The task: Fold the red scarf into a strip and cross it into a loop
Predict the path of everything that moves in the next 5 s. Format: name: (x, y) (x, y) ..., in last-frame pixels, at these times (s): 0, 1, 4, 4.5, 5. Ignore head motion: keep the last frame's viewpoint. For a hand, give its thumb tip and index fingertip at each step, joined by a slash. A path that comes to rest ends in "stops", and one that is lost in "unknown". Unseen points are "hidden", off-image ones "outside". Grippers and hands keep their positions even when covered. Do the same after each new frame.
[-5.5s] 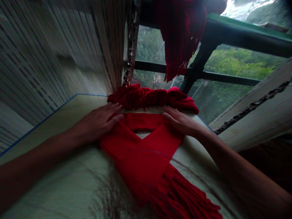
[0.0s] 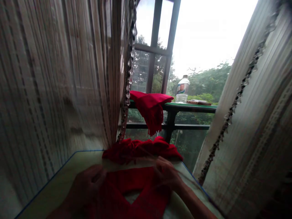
left hand: (106, 170)/(105, 177) (114, 178)/(118, 166) unknown

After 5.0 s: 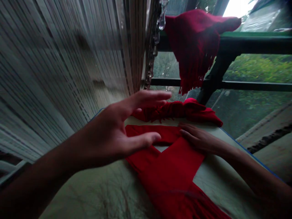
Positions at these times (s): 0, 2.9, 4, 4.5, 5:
left hand: (157, 128)/(164, 103) (162, 97)/(165, 79) (142, 131)/(142, 123) stops

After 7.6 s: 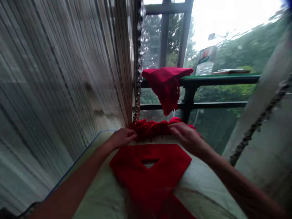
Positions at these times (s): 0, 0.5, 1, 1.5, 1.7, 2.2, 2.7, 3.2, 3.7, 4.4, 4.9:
left hand: (138, 135)/(137, 138) (138, 152)/(139, 144) (138, 154)/(138, 144) (139, 154)/(138, 144) (139, 154)/(138, 144) (140, 154)/(140, 145) (139, 155)/(140, 145) (139, 155)/(140, 145) (139, 155)/(139, 144) (139, 155)/(138, 143) (138, 154)/(135, 143)

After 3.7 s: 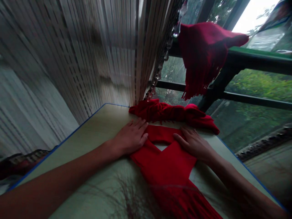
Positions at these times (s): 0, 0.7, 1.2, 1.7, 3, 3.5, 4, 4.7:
folded red fringed scarf: (164, 168) (164, 168) (164, 168) (164, 168) (164, 168) (164, 168) (164, 168) (158, 158)
left hand: (148, 134)/(148, 123) (148, 134)/(147, 122) (146, 133)/(143, 121) (143, 127)/(140, 118) unknown
right hand: (175, 135)/(178, 128) (174, 136)/(176, 125) (177, 135)/(177, 126) (181, 133)/(178, 126) unknown

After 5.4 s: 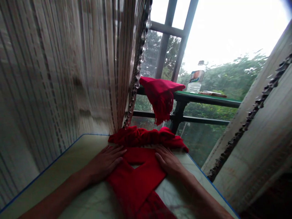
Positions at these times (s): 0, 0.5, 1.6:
folded red fringed scarf: (136, 181) (141, 185) (137, 179)
left hand: (123, 159)/(128, 150) (125, 162)/(130, 152) (119, 155)/(119, 146)

